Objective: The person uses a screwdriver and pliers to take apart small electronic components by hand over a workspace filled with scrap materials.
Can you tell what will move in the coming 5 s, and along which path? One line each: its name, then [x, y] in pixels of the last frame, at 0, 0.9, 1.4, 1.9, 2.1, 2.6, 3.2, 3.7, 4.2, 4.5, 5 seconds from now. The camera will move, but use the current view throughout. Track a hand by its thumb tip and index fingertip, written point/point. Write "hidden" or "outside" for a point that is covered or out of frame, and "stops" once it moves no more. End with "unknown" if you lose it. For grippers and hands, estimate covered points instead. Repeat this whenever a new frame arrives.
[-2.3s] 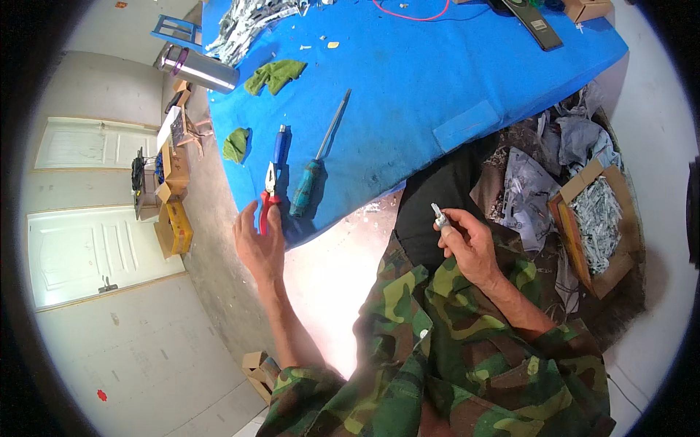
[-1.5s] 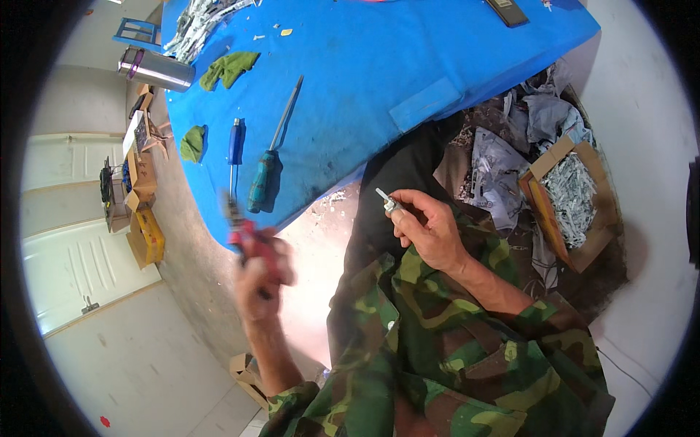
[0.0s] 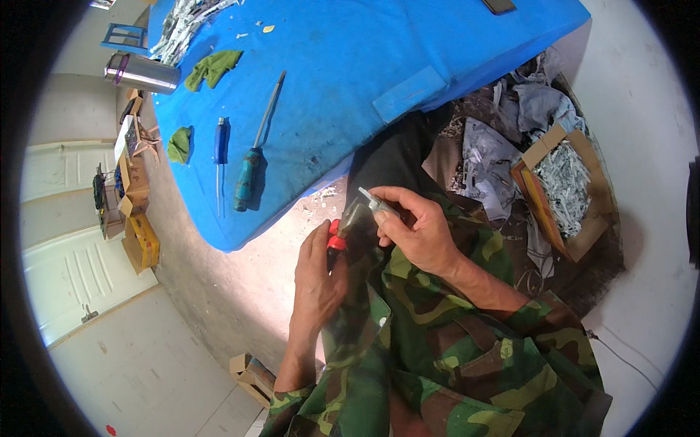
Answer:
red-handled pliers: [337, 237] [345, 238] [349, 243] [347, 245] [350, 244] [345, 226] [321, 230] [318, 242] stops
small silver metal motor: [381, 208] [381, 209] [381, 209] [382, 209] [381, 210] [380, 198] [392, 186] [387, 201] [382, 204] [380, 200] [380, 199]
left hand: [334, 255]/[327, 222] [342, 262]/[330, 230] [350, 269]/[340, 239] [359, 279]/[344, 236] [358, 273]/[344, 229] [337, 246]/[328, 222] [328, 245]/[315, 223] [327, 263]/[310, 239] [322, 259]/[304, 237] [322, 258]/[306, 241] [325, 261]/[312, 237]
right hand: [379, 216]/[370, 197] [380, 216]/[371, 202] [381, 217]/[370, 203] [382, 219]/[373, 204] [382, 219]/[372, 204] [380, 203]/[373, 198] [399, 186]/[382, 177] [382, 212]/[384, 184] [377, 215]/[381, 186] [375, 212]/[378, 189] [375, 208]/[375, 191]

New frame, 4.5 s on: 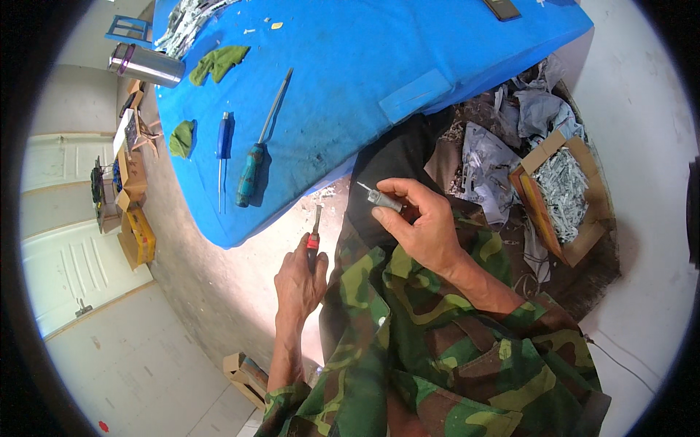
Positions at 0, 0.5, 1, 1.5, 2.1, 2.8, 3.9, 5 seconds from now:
red-handled pliers: [313, 240] [317, 239] [290, 239] [328, 252] [340, 242] [333, 242] [332, 244] [345, 268]
small silver metal motor: [384, 200] [383, 198] [378, 196] [370, 198] [369, 203] [370, 210] [366, 211] [373, 201]
left hand: [322, 257]/[306, 240] [325, 260]/[313, 236] [302, 254]/[306, 238] [336, 269]/[321, 241] [343, 261]/[322, 229] [334, 264]/[316, 230] [331, 265]/[314, 232] [355, 286]/[354, 271]
right hand: [379, 211]/[382, 189] [379, 207]/[378, 190] [383, 200]/[374, 196] [375, 204]/[364, 192] [369, 212]/[366, 200] [369, 217]/[367, 206] [363, 217]/[362, 209] [374, 206]/[374, 191]

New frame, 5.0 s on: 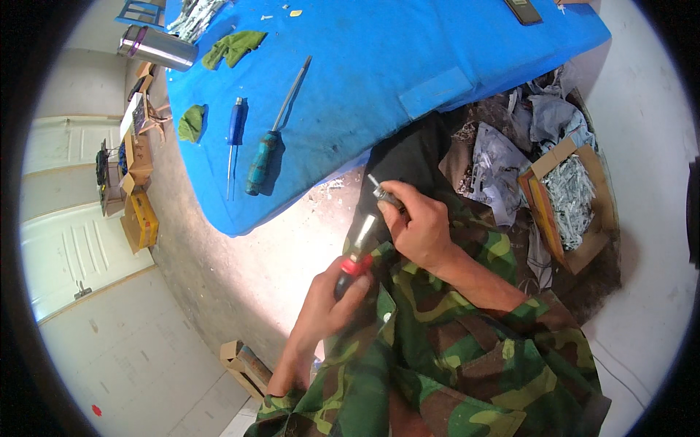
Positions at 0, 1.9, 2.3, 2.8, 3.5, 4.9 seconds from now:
red-handled pliers: [354, 262] [315, 239] [347, 242] [344, 239] stops
small silver metal motor: [386, 196] [384, 195] [376, 208] [377, 202] [377, 204] [375, 208]
left hand: [363, 282]/[363, 266] [325, 258]/[321, 238] [357, 263]/[354, 245] [351, 258]/[343, 230] [349, 253]/[339, 228] [348, 264]/[343, 237]
right hand: [387, 201]/[388, 186] [391, 203]/[377, 187] [376, 218]/[364, 201] [374, 212]/[367, 195] [372, 214]/[366, 198] [371, 217]/[364, 202]

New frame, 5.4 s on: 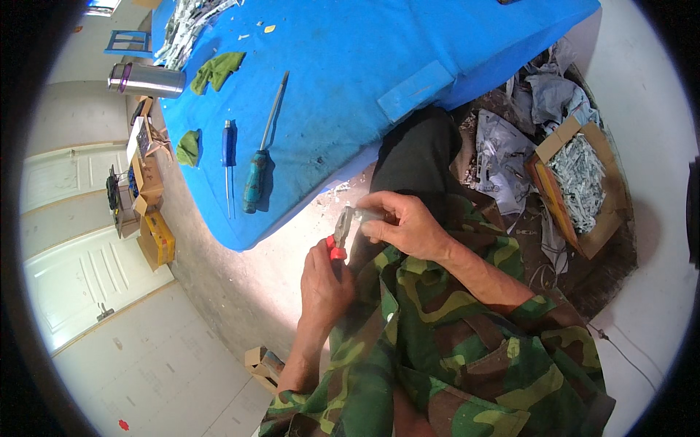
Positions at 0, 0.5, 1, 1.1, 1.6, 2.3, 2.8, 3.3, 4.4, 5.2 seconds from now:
red-handled pliers: [337, 245] [341, 248] [347, 245] [347, 244] [340, 252] [345, 256] [340, 254] [332, 252] [353, 250] [355, 250]
left hand: [337, 263]/[329, 239] [346, 265]/[343, 249] [353, 260]/[351, 249] [354, 260]/[353, 249] [341, 264]/[336, 242] [350, 269]/[352, 260] [352, 269]/[357, 261] [335, 268]/[322, 241] [353, 270]/[338, 235] [353, 270]/[349, 243]
right hand: [364, 225]/[356, 210] [367, 222]/[363, 205] [369, 220]/[366, 202] [367, 218]/[366, 202] [367, 220]/[359, 233] [367, 232]/[377, 223] [366, 225]/[366, 207] [376, 213]/[364, 197] [388, 210]/[377, 211] [381, 213]/[374, 215]

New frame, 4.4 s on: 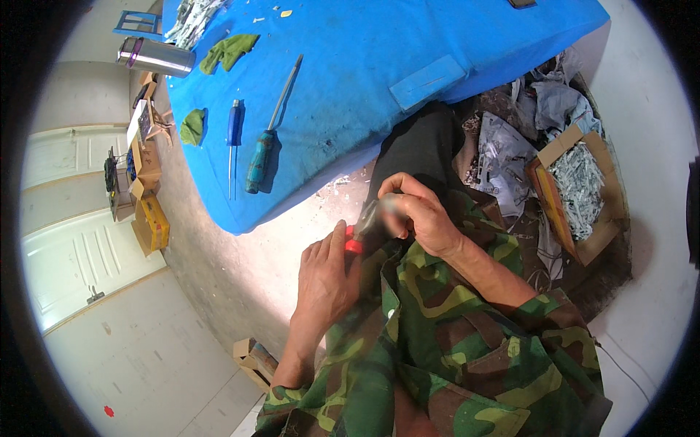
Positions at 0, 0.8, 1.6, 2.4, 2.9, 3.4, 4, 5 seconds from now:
small silver metal motor: [387, 203] [384, 202] [379, 204] [379, 205] [377, 207] [373, 207] [371, 207] [381, 204]
left hand: [353, 259]/[340, 222] [353, 258]/[350, 231] [346, 257]/[333, 230] [349, 258]/[342, 238] [344, 257]/[338, 237] [353, 262]/[345, 240] [348, 260]/[339, 241] [353, 258]/[342, 236]
right hand: [393, 198]/[382, 199] [386, 201]/[378, 203] [376, 212]/[367, 191] [376, 217]/[371, 191] [375, 217]/[367, 204] [376, 217]/[370, 199] [374, 218]/[372, 201] [376, 212]/[377, 188]

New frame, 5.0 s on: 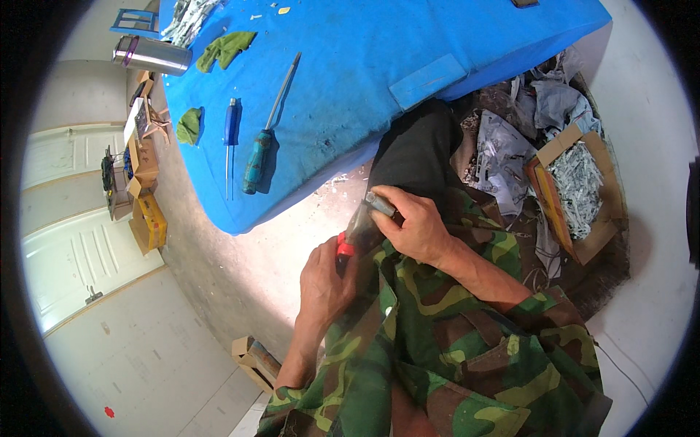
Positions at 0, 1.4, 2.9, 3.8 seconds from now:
red-handled pliers: [346, 243] [230, 207] [208, 188] [196, 180]
small silver metal motor: [381, 204] [377, 164] [322, 109] [362, 115]
left hand: [352, 258]/[340, 236] [245, 215]/[224, 201] [224, 192]/[205, 188] [347, 153]/[334, 135]
right hand: [375, 212]/[377, 188] [365, 174]/[370, 149] [340, 87]/[306, 112] [380, 97]/[347, 115]

